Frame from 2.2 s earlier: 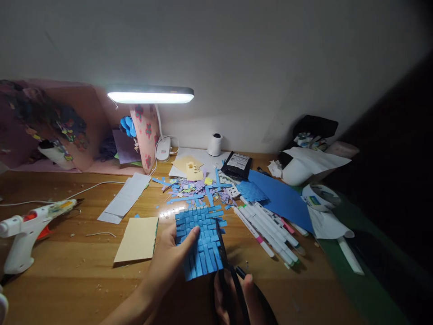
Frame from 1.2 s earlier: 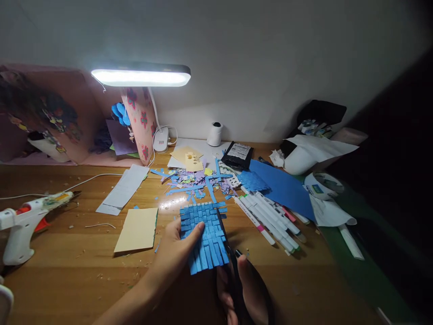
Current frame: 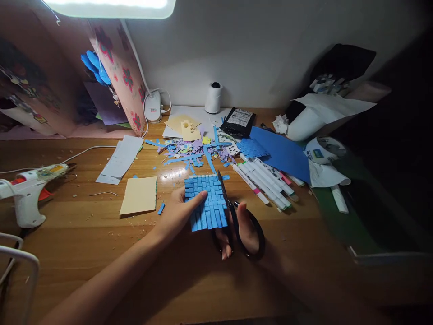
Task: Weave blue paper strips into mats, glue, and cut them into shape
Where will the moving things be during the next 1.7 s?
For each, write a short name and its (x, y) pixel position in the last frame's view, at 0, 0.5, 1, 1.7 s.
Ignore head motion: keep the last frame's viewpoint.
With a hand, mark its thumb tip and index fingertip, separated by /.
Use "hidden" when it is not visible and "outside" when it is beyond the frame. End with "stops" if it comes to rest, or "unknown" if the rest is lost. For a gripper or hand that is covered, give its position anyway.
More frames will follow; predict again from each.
woven blue paper mat: (206, 202) (205, 193) (213, 190) (195, 178)
black scissors: (229, 208) (232, 197) (243, 176) (223, 206)
left hand: (210, 192)/(207, 194) (200, 185)/(202, 195) (210, 193)/(209, 196) (198, 182)/(196, 187)
right hand: (243, 202)/(222, 239) (220, 204)/(227, 223) (245, 176)/(238, 194) (244, 204)/(213, 233)

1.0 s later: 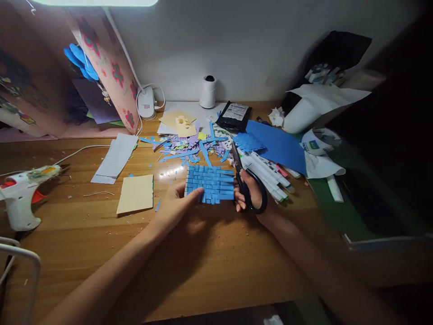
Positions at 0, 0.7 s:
woven blue paper mat: (210, 185) (191, 174)
black scissors: (239, 170) (220, 201)
left hand: (206, 188)/(205, 192) (193, 177)/(192, 183)
right hand: (240, 170)/(235, 188) (240, 197)/(211, 228)

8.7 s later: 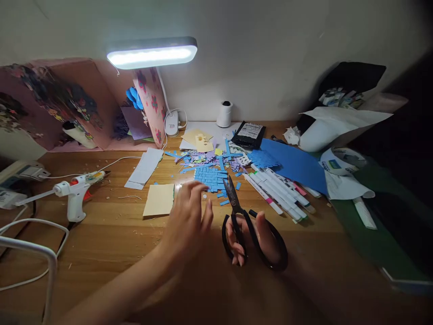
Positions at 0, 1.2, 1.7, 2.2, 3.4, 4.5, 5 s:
woven blue paper mat: (210, 179) (207, 188) (207, 190) (210, 193) (217, 198) (224, 203) (200, 184)
black scissors: (237, 210) (235, 219) (234, 218) (234, 214) (241, 215) (270, 190) (233, 218)
left hand: (213, 199)/(209, 187) (215, 189)/(208, 200) (215, 190)/(209, 199) (220, 193)/(213, 203) (225, 201)/(218, 212) (229, 208)/(224, 209) (204, 185)/(205, 187)
right hand: (263, 212)/(230, 236) (238, 227)/(221, 244) (236, 224)/(222, 243) (252, 220)/(231, 241) (256, 222)/(232, 236) (262, 190)/(253, 206) (256, 226)/(223, 244)

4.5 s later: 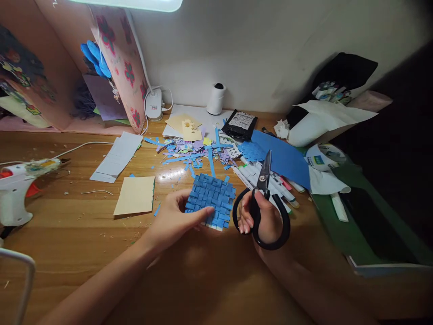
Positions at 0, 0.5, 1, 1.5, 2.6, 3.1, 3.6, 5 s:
woven blue paper mat: (210, 201) (183, 180) (188, 183) (187, 183) (195, 190) (198, 194) (203, 196) (171, 207)
black scissors: (262, 188) (220, 219) (223, 217) (222, 218) (223, 213) (223, 214) (228, 217) (216, 233)
left hand: (217, 208)/(211, 208) (188, 181)/(189, 183) (194, 187)/(187, 196) (193, 186)/(188, 196) (203, 192)/(198, 197) (204, 196)/(199, 201) (211, 199)/(205, 204) (172, 210)/(166, 208)
right hand: (254, 188)/(242, 205) (247, 231)/(207, 247) (241, 223)/(212, 247) (239, 228)/(215, 248) (245, 225)/(216, 241) (254, 226)/(213, 244) (244, 222)/(218, 242) (240, 243)/(219, 266)

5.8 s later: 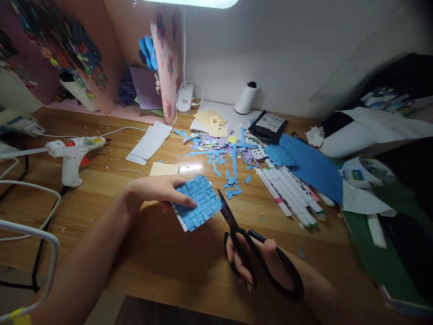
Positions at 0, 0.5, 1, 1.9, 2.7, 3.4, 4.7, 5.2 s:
woven blue paper mat: (196, 202) (196, 199) (219, 175) (224, 181) (229, 188) (231, 191) (229, 181) (223, 175)
black scissors: (235, 228) (236, 227) (247, 214) (247, 210) (255, 210) (254, 214) (269, 193) (259, 195)
left hand: (197, 208)/(194, 206) (199, 202)/(193, 203) (221, 172)/(220, 177) (227, 181)/(219, 192) (232, 186)/(225, 194) (235, 189)/(225, 199) (239, 196)/(228, 204) (220, 173)/(222, 198)
right hand: (268, 237)/(229, 261) (256, 240)/(241, 258) (264, 233)/(241, 240) (275, 236)/(237, 237) (284, 239)/(241, 239) (265, 228)/(244, 247) (261, 197)/(249, 210) (297, 193)/(248, 219)

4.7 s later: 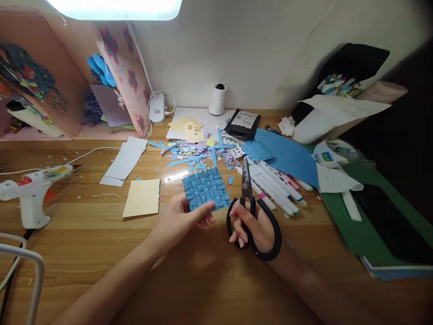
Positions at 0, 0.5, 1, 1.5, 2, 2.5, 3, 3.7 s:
woven blue paper mat: (206, 191) (199, 186) (221, 217) (217, 220) (195, 227) (195, 227) (201, 227) (217, 225)
black scissors: (247, 195) (236, 200) (252, 191) (246, 192) (226, 217) (229, 215) (309, 169) (300, 166)
left hand: (218, 204)/(210, 214) (196, 184)/(203, 209) (219, 210)/(221, 235) (209, 199)/(195, 217) (202, 191)/(208, 179) (187, 179)/(191, 175) (208, 223)/(204, 205) (210, 206)/(216, 198)
right hand: (239, 201)/(232, 215) (270, 192)/(230, 226) (230, 210)/(232, 210) (238, 201)/(237, 223) (244, 212)/(229, 252) (251, 214)/(229, 249) (298, 174)/(307, 177) (291, 168)/(291, 168)

